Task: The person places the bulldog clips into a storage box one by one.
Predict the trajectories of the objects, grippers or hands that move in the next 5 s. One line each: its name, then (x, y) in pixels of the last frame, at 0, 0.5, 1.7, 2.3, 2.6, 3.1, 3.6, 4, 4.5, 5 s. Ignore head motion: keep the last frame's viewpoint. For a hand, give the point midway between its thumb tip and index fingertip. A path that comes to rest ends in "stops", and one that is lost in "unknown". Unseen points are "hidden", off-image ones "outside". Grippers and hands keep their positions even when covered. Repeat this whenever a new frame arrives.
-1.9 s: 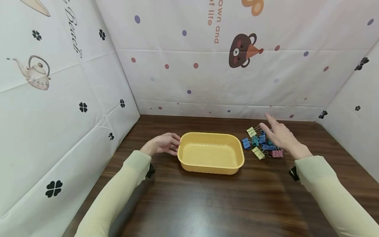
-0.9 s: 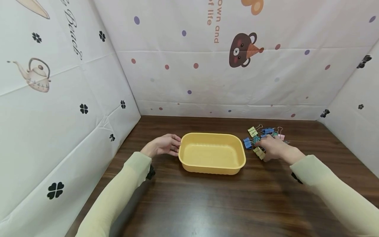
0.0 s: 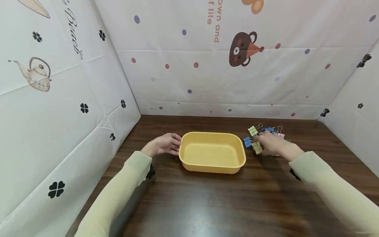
yellow bulldog clip: (257, 147) (253, 140) (232, 130) (220, 133) (213, 138) (206, 142) (201, 147) (198, 153) stops
right hand: (260, 149) (256, 141) (235, 131) (223, 135) (218, 139) (208, 143) (204, 147) (201, 150) (219, 131) (240, 129)

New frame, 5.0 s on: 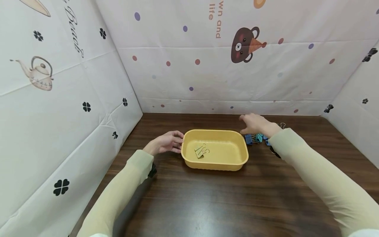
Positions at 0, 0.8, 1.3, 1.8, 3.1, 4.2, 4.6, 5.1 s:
blue bulldog clip: (249, 139) (249, 139) (248, 137) (245, 133) (231, 127) (216, 141) (212, 146) (211, 151)
right hand: (242, 126) (250, 139) (249, 137) (246, 133) (232, 126) (216, 140) (213, 146) (211, 149)

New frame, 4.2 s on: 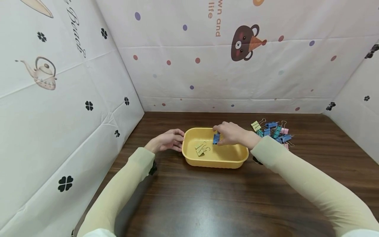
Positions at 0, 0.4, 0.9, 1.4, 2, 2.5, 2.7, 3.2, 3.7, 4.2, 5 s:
blue bulldog clip: (216, 139) (213, 144) (212, 149) stops
teal bulldog clip: (260, 133) (260, 133) (260, 133) (260, 133) (260, 133) (259, 134) (259, 135) (257, 138) (255, 138) (252, 133) (242, 124)
right hand: (216, 138) (213, 144) (211, 147) (221, 135) (250, 127) (261, 134) (264, 138) (260, 138) (257, 138) (252, 133) (243, 125)

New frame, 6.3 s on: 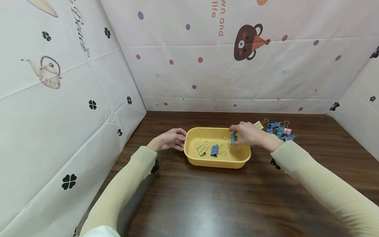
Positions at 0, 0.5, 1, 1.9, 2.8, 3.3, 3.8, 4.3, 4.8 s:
teal bulldog clip: (233, 138) (231, 150) stops
yellow bulldog clip: (258, 125) (257, 126) (257, 127) (255, 129) (254, 123) (251, 120) (243, 118) (232, 122) (224, 128)
right hand: (233, 139) (251, 122) (261, 124) (257, 125) (256, 122) (253, 118) (245, 116) (234, 121) (225, 127)

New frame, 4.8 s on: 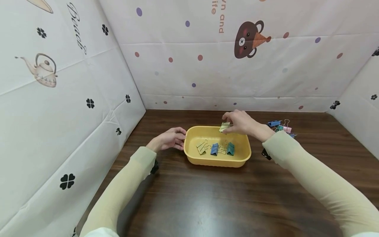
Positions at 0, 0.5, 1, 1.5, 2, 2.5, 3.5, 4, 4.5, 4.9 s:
yellow bulldog clip: (224, 127) (221, 131) (216, 143) stops
blue bulldog clip: (269, 135) (269, 135) (269, 135) (269, 135) (269, 135) (268, 135) (264, 129) (261, 125) (257, 122) (252, 119)
right hand: (225, 126) (221, 131) (227, 125) (261, 119) (272, 132) (272, 131) (268, 129) (264, 126) (260, 121) (254, 119)

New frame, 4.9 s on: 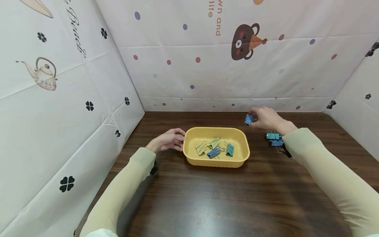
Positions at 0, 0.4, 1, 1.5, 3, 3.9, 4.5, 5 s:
blue bulldog clip: (249, 119) (241, 119) (232, 125) (229, 134) (231, 144) stops
teal bulldog clip: (272, 136) (272, 136) hidden hidden hidden (268, 132) (265, 124) (260, 120)
right hand: (252, 119) (243, 118) (233, 124) (230, 132) (273, 132) (269, 134) (264, 128) (258, 123)

